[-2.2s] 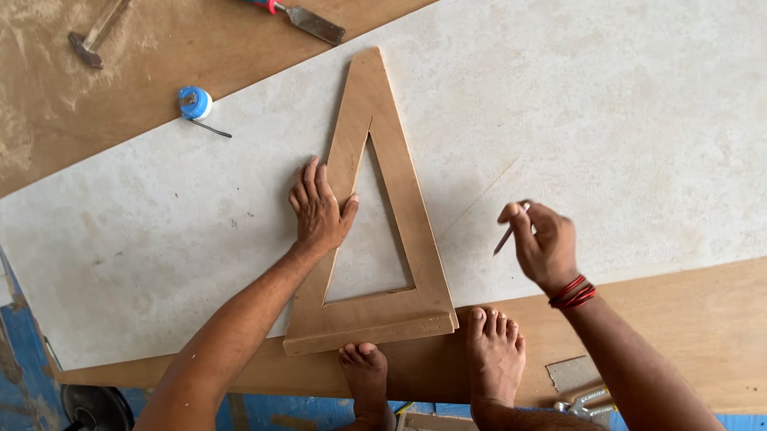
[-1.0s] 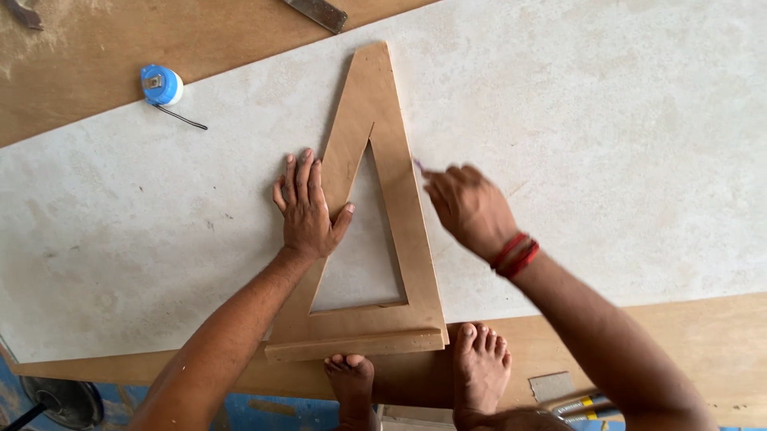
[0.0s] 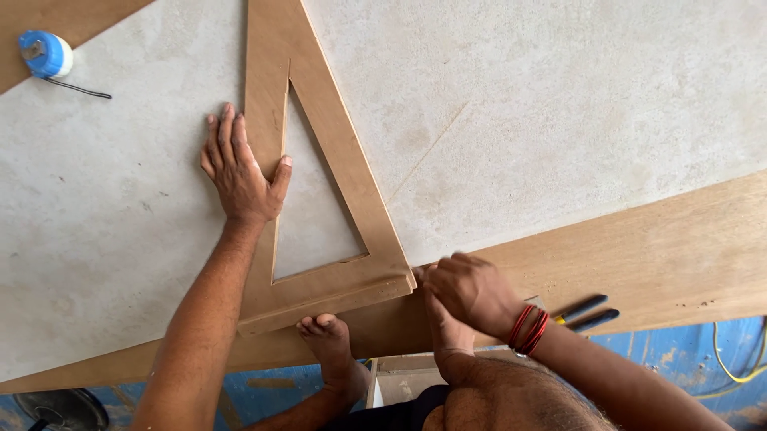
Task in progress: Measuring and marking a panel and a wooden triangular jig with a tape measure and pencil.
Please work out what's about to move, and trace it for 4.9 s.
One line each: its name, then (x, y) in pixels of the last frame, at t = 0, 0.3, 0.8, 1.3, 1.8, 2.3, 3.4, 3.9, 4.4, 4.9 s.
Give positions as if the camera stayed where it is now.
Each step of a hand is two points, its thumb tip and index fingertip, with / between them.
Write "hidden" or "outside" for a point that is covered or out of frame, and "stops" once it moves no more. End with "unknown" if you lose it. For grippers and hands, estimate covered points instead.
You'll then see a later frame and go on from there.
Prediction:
wooden triangular jig: (338, 156) (340, 157) (336, 158) (338, 155) (341, 157) (345, 159) (215, 222) (166, 241) (171, 234) (113, 261)
purple pencil: (421, 274) (376, 131) (364, 152) (429, 292) (430, 247) (417, 283) (396, 286) (400, 276) hidden hidden
left hand: (286, 156)/(238, 115) (286, 160)/(236, 117) (287, 157)/(238, 115) (286, 157)/(239, 115) (288, 158)/(238, 117) (297, 194)/(232, 167) (162, 278)/(117, 266) (192, 358)/(165, 316) (222, 356)/(175, 325) (179, 372)/(126, 339)
right hand: (430, 285)/(429, 280) (386, 164)/(377, 140) (374, 184)/(365, 156) (437, 313)/(423, 285) (417, 250)/(418, 235) (415, 293)/(432, 288) (389, 295)/(411, 300) (389, 283)/(409, 287) (362, 296)/(360, 308) (373, 267)/(360, 264)

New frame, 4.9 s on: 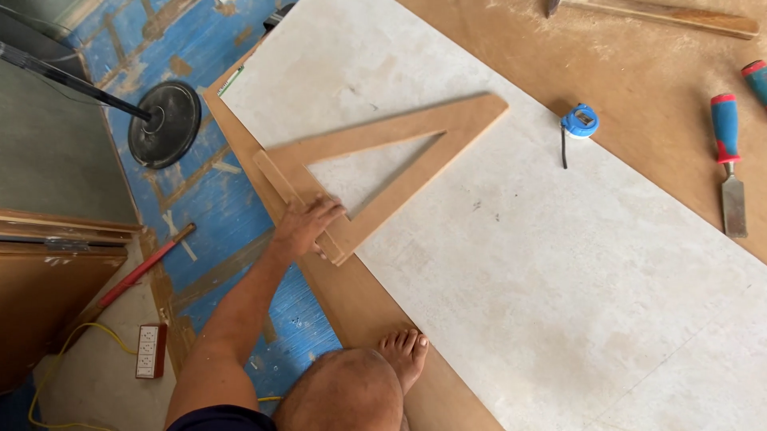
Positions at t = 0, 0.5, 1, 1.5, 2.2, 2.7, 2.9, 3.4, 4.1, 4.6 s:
wooden triangular jig: (412, 180) (403, 159) (401, 159) (398, 162) (402, 157) (411, 146) (413, 143) (414, 140) stops
purple pencil: hidden hidden (625, 360) (612, 346) (580, 337) (368, 239) (363, 235) (375, 217) (462, 120) (533, 51)
left hand: (320, 260)/(343, 208) (310, 244)/(329, 193) (309, 246)/(328, 196) (311, 243)/(329, 194) (336, 228)/(343, 183) (401, 165)/(398, 139) (400, 162)/(398, 138) (400, 161)/(397, 139) (399, 154)/(399, 134) (398, 153)/(397, 132)
right hand: (462, 387)/(461, 374) (631, 403)/(634, 390) (591, 378)/(619, 361) (576, 366)/(603, 358) (557, 333)/(553, 327) (367, 233)/(365, 236) (357, 233)/(358, 233) (370, 215)/(369, 216) (460, 114)/(459, 119) (530, 44)/(529, 49)

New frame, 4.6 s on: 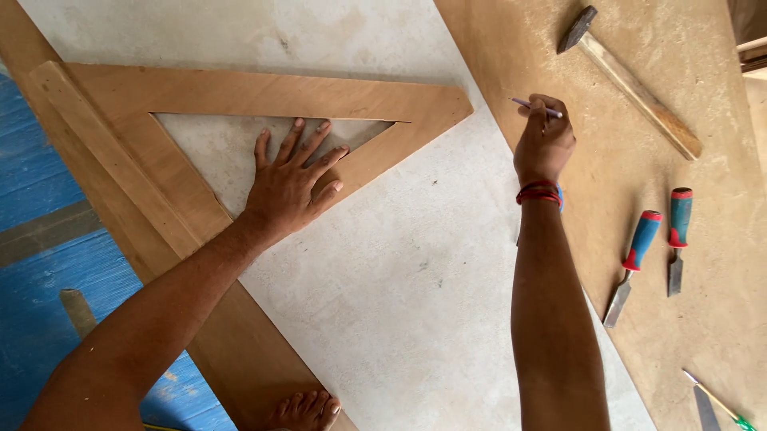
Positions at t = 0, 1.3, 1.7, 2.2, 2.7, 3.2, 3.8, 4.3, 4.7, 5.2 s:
wooden triangular jig: (360, 168) hidden hidden hidden outside outside outside outside outside outside
purple pencil: (538, 108) outside outside outside outside outside outside outside outside outside
right hand: (541, 101)/(532, 100) outside outside outside outside outside outside outside outside outside

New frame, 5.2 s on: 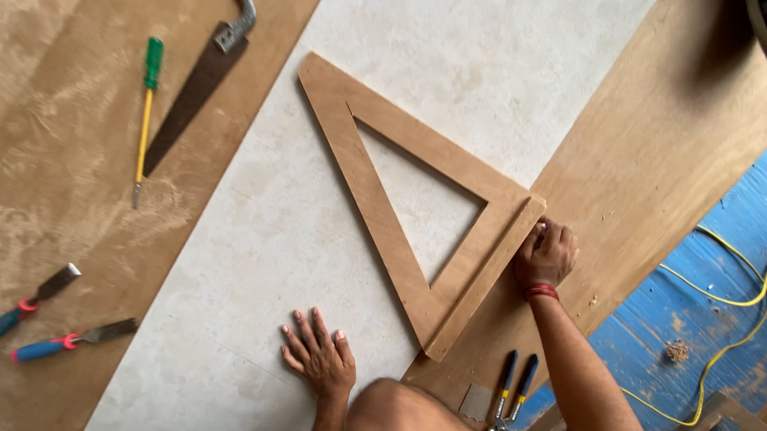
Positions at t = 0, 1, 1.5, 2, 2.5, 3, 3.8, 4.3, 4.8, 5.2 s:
wooden triangular jig: (422, 144) (426, 147) (425, 142) (412, 147) (408, 151) (415, 157) (429, 134) (433, 138) (440, 135) (440, 134)
purple pencil: (539, 227) (537, 220) (602, 207) (655, 190) (657, 192) (647, 203) (650, 196) (654, 190) stops
left hand: (339, 333)/(313, 311) outside (374, 167)/(317, 124) (371, 177)/(309, 131) (366, 185)/(308, 135) (367, 176)/(310, 133) (382, 140)/(348, 84) (409, 151)/(431, 117) (413, 148)/(434, 113) (415, 147)/(433, 112)
right hand: (538, 226)/(541, 220) (532, 231)/(540, 220) (585, 209)/(599, 209) (638, 186)/(652, 190) (641, 189)/(655, 193) (631, 203)/(655, 206) (631, 203)/(650, 199) (636, 188)/(651, 191) stops

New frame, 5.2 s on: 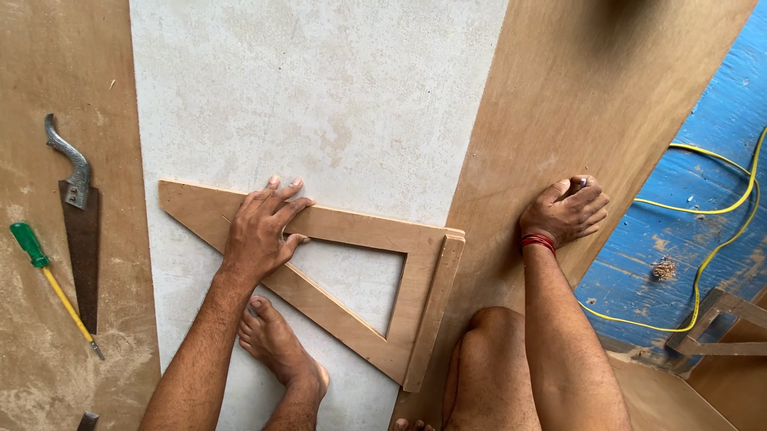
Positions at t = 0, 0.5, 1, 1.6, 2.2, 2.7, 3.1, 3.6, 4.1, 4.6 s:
purple pencil: (582, 182) (581, 183) (581, 185) (580, 184) (580, 185) (580, 183) (582, 184) (583, 184) (581, 182) (573, 169)
left hand: (307, 241)/(309, 201) (306, 243)/(308, 202) (307, 244)/(310, 203) (302, 241)/(305, 200) (302, 241)/(303, 202) (303, 244)/(304, 202) (269, 236)/(176, 194) (273, 248)/(183, 195) stops
right hand: (563, 184)/(578, 181) (563, 184)/(583, 183) (561, 187)/(579, 185) (561, 199)/(575, 190) (561, 199)/(577, 189) (560, 198)/(578, 188) (562, 185)/(584, 182) (563, 183)/(582, 180) (562, 189)/(582, 185) (561, 191)/(556, 176)

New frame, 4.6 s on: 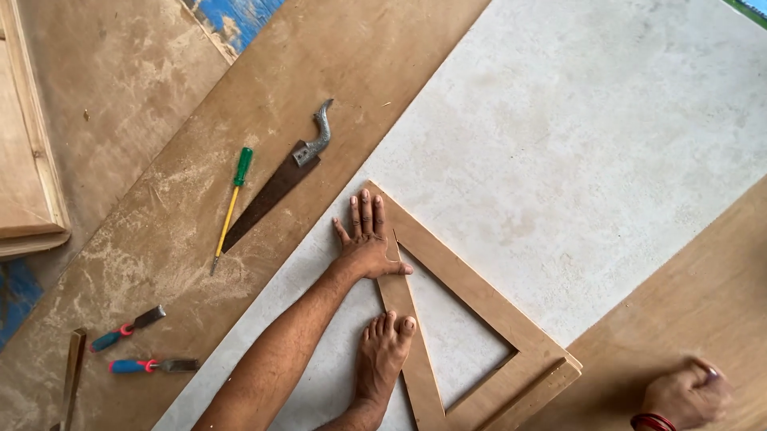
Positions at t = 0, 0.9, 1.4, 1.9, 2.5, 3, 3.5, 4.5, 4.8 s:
wooden triangular jig: (455, 275) (476, 295) (438, 263) (451, 277) (451, 275) (457, 281) (460, 283) (445, 275) (433, 264)
purple pencil: (709, 372) (389, 185) (447, 232) (617, 379) (698, 401) (683, 399) (680, 400) (485, 242) (463, 244)
left hand: (409, 273)/(375, 198) (411, 274)/(377, 198) (411, 275)/(377, 199) (409, 279)/(374, 202) (407, 277)/(373, 200) (424, 283)/(411, 215) (452, 289)/(453, 239) (406, 254)/(371, 195) (406, 254)/(371, 194)
right hand: (686, 385)/(686, 369) (387, 185)/(383, 180) (449, 231)/(442, 227) (622, 372)/(609, 368) (675, 395)/(715, 395) (674, 395)/(713, 395) (672, 398)/(687, 402) (486, 237)/(477, 233) (461, 246)/(456, 239)

